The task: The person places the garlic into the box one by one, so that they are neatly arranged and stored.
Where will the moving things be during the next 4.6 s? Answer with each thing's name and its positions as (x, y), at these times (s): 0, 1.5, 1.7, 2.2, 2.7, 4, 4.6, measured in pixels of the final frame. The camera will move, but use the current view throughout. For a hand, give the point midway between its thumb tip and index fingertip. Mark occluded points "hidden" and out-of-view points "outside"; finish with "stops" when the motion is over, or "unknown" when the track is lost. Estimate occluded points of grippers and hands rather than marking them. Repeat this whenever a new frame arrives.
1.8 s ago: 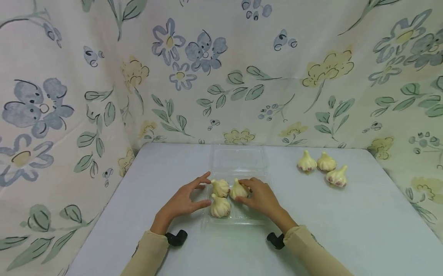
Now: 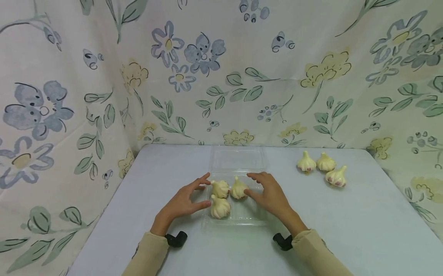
right hand: (246, 185) (286, 181) (294, 180) (312, 179) (327, 177) (341, 176) (340, 177)

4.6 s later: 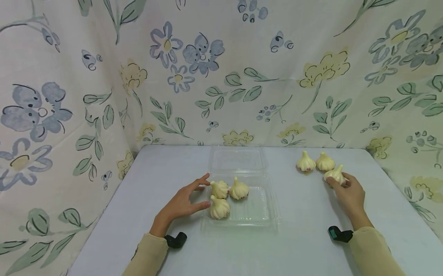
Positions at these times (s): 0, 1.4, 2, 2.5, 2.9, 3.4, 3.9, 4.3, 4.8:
white garlic bulb: (335, 176) (326, 172) (311, 173) (296, 174) (284, 177) (272, 182) (264, 189) (256, 194) (245, 202)
right hand: (339, 177) (328, 173) (313, 173) (298, 174) (286, 176) (273, 183) (265, 191) (256, 196) (245, 206)

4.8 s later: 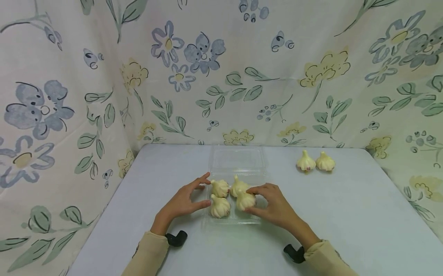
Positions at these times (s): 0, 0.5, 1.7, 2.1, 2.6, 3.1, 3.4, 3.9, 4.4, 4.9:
right hand: (246, 204) (242, 209) (241, 208) (243, 208) (243, 207) (244, 206) (245, 204) (253, 196) (258, 193) (270, 188)

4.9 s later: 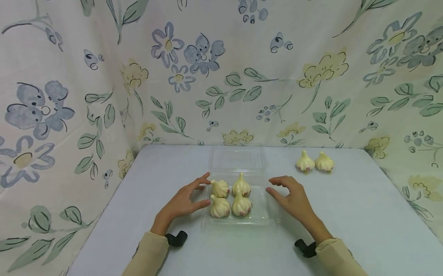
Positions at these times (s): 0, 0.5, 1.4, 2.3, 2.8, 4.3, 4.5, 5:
right hand: (269, 188) (283, 183) (299, 176) (310, 166) (310, 165) (304, 164) stops

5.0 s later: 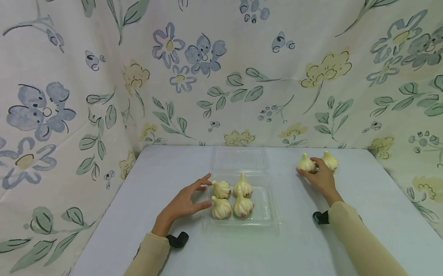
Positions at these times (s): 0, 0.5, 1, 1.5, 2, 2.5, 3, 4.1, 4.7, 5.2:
white garlic bulb: (306, 164) (306, 164) (305, 165) (302, 166) (295, 166) (291, 166) (287, 168) (270, 175) (261, 184) (260, 188)
right hand: (306, 165) (306, 165) (306, 166) (303, 167) (296, 167) (292, 167) (288, 169) (271, 176) (261, 186) (259, 190)

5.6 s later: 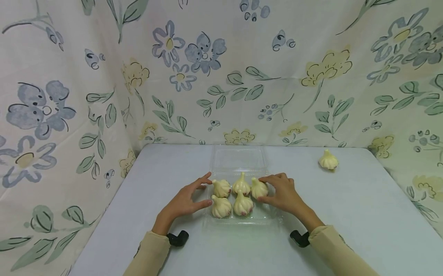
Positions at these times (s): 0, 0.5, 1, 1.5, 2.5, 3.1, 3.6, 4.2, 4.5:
right hand: (258, 191) (258, 191) (258, 191) (259, 190) (275, 182) (292, 176) (304, 173) (319, 170) (327, 168)

